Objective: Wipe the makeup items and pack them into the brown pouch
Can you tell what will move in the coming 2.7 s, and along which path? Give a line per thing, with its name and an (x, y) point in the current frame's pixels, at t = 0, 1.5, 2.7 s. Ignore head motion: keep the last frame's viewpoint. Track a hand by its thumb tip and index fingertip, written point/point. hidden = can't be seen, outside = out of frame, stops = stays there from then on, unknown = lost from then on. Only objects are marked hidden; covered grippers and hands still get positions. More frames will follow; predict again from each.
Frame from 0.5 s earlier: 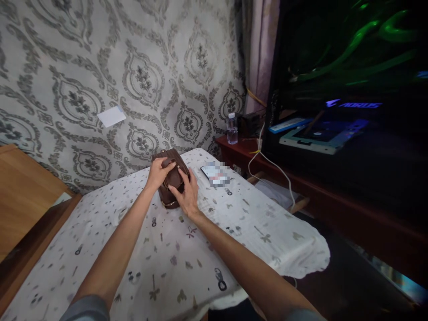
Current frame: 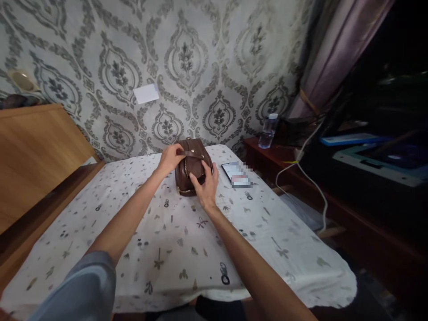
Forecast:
left hand: (184, 154)/(184, 154) (203, 154)/(203, 156) (198, 176)/(204, 171)
right hand: (192, 173)/(202, 162) (201, 176)/(203, 167) (199, 176)/(213, 166)

